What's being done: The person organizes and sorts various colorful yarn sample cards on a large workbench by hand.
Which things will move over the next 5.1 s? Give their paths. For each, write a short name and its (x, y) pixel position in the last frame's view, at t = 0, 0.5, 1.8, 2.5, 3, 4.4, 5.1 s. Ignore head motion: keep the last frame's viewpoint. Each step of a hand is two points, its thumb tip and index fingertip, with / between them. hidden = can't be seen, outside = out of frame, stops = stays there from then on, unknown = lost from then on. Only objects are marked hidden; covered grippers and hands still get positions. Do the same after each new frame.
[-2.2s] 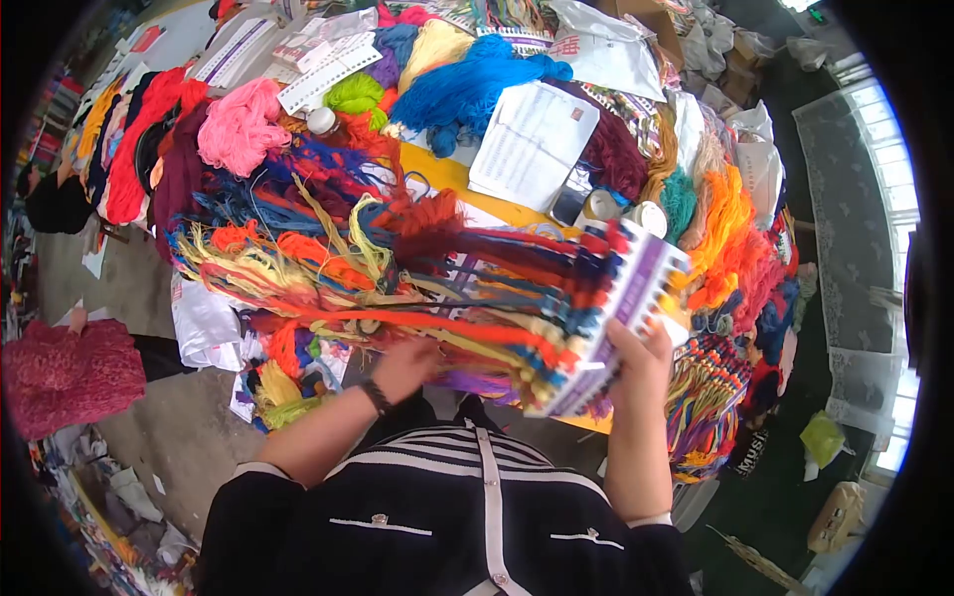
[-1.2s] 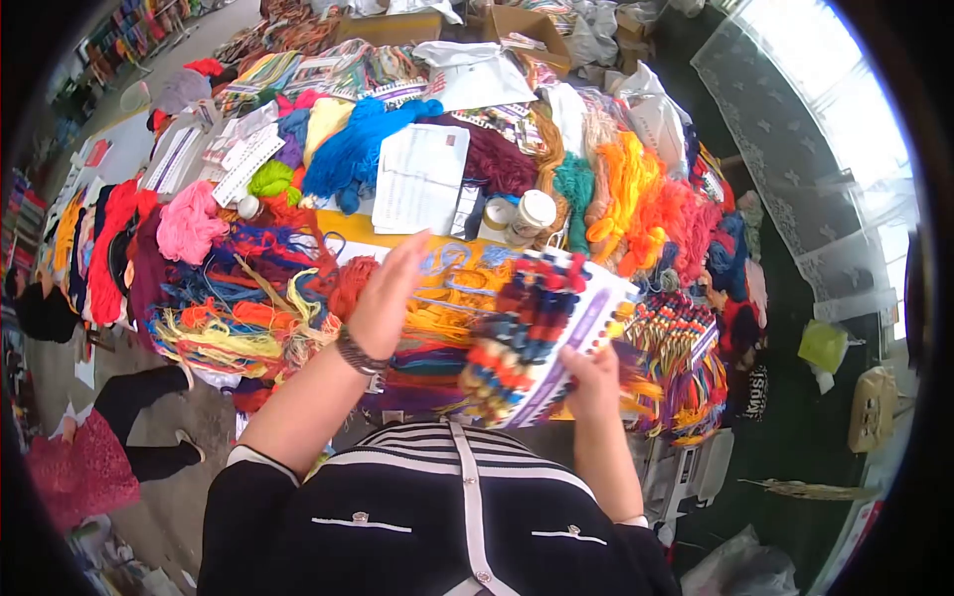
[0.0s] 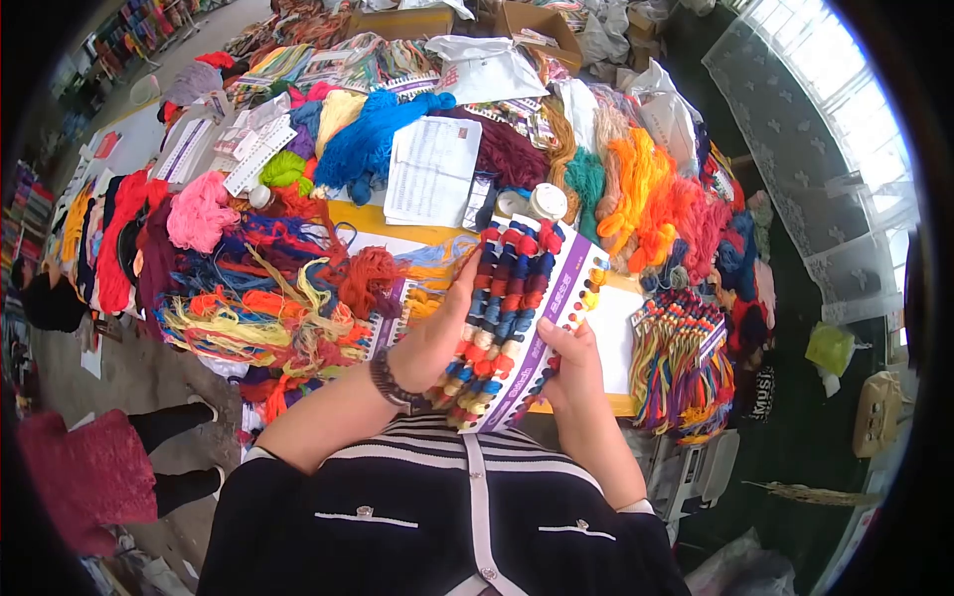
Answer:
stack of purple-and-white yarn sample cards: (522, 325) (529, 330) (673, 347) (698, 337) stops
purple-and-white card with multicolored yarn: (388, 320) (388, 320) (388, 320) (388, 320) (388, 320) (724, 326) (688, 326)
left hand: (453, 265)/(509, 252) (450, 311)/(521, 327) (507, 361)/(505, 365) (425, 342)/(420, 335) (291, 278)/(285, 269) (268, 303)/(276, 300) (519, 225)/(543, 211)
right hand: (539, 324)/(543, 295) (557, 323)/(553, 299) (715, 344)/(716, 351) (705, 351)/(715, 353) (433, 349)/(436, 343) (740, 330)/(742, 322) (572, 310)/(562, 304)

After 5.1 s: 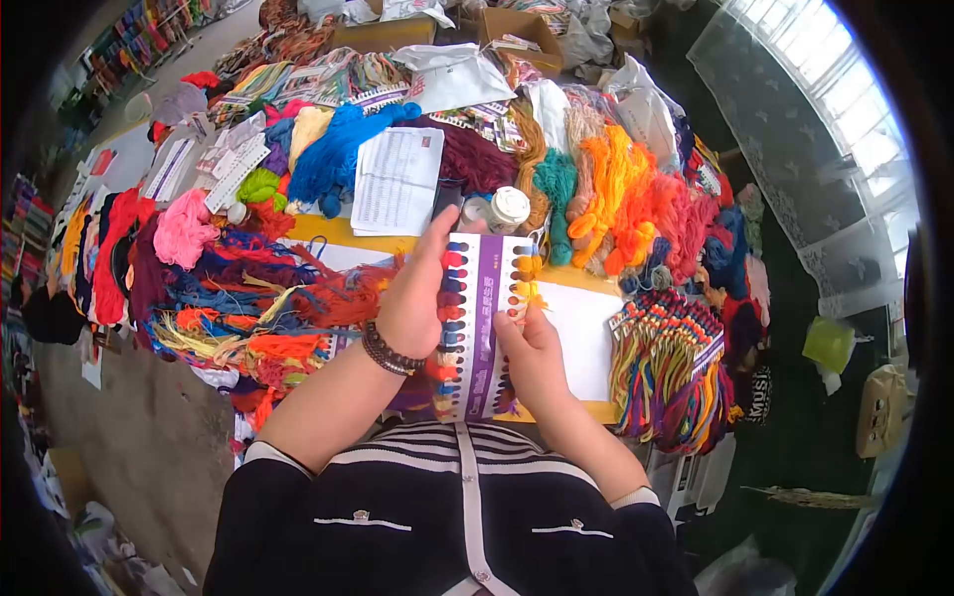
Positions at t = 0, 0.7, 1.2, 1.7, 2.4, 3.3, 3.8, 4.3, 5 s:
purple-and-white card with multicolored yarn: (484, 325) (495, 321) (489, 320) (500, 321) (502, 335) (365, 314) (639, 290) (563, 326) (501, 336)
purple-and-white card with multicolored yarn: (341, 346) (341, 346) (341, 346) (341, 346) (312, 323) (343, 316) (608, 292) (543, 327) (480, 343)
left hand: (424, 228)/(461, 212) (420, 263)/(480, 262) (433, 303)/(486, 306) (430, 346)/(453, 347) (305, 303)/(309, 295) (311, 358)/(310, 353) (344, 334)/(338, 327) (306, 285)/(317, 276) (454, 268)/(471, 236)
right hand: (500, 314)/(491, 308) (509, 313)/(503, 302) (507, 303)/(501, 293) (522, 301)/(521, 299) (525, 321)/(524, 311) (368, 294)/(367, 287) (666, 287)/(670, 274) (588, 319)/(592, 299) (524, 328)/(516, 301)

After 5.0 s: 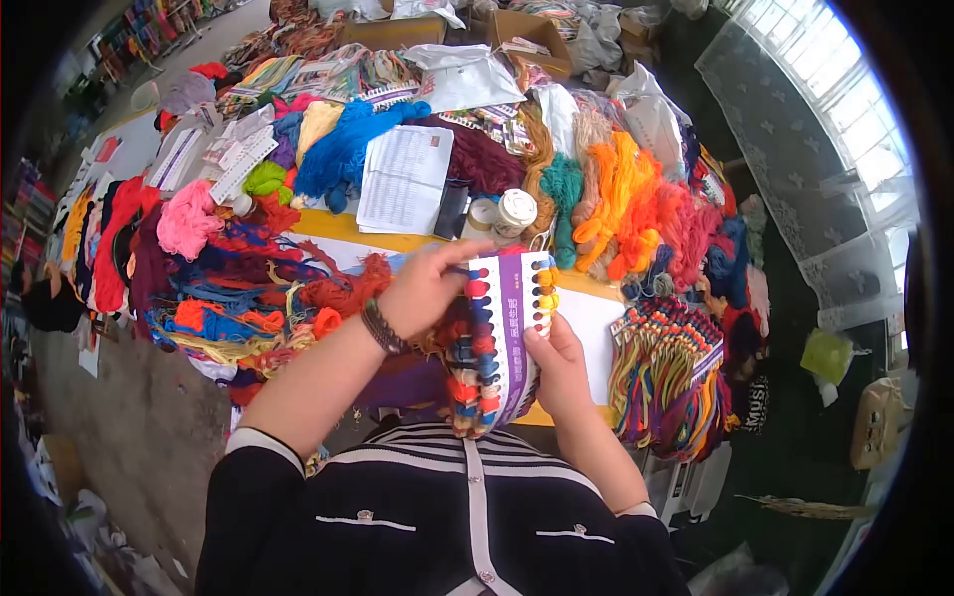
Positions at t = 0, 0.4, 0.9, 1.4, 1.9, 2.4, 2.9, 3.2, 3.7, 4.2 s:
purple-and-white card with multicolored yarn: (508, 337) (502, 337) (496, 325) (507, 313) (511, 319) (529, 336) (461, 317) (409, 311) (339, 319) (387, 259)
purple-and-white card with multicolored yarn: (489, 343) (484, 343) (477, 332) (487, 319) (484, 319) (484, 317) (404, 289) (349, 281) (306, 300) (302, 242)
purple-and-white card with multicolored yarn: (331, 360) (331, 360) (331, 360) (331, 360) (331, 360) (331, 360) (331, 360) (321, 310) (312, 309) (367, 262)
left hand: (464, 268)/(482, 236) (430, 240)/(432, 226) (431, 252)/(493, 260) (436, 271)/(495, 277) (449, 331)/(501, 346) (351, 328)/(355, 326) (280, 282)/(272, 278) (324, 313)/(313, 315) (314, 318)/(310, 317) (320, 361)/(317, 352)
right hand: (531, 330)/(524, 303) (524, 325)/(518, 298) (511, 317)/(504, 303) (524, 308)/(520, 295) (537, 303)/(534, 294) (549, 328)/(553, 314) (477, 308)/(479, 297) (417, 304)/(422, 291) (336, 317)/(339, 307) (386, 263)/(396, 243)

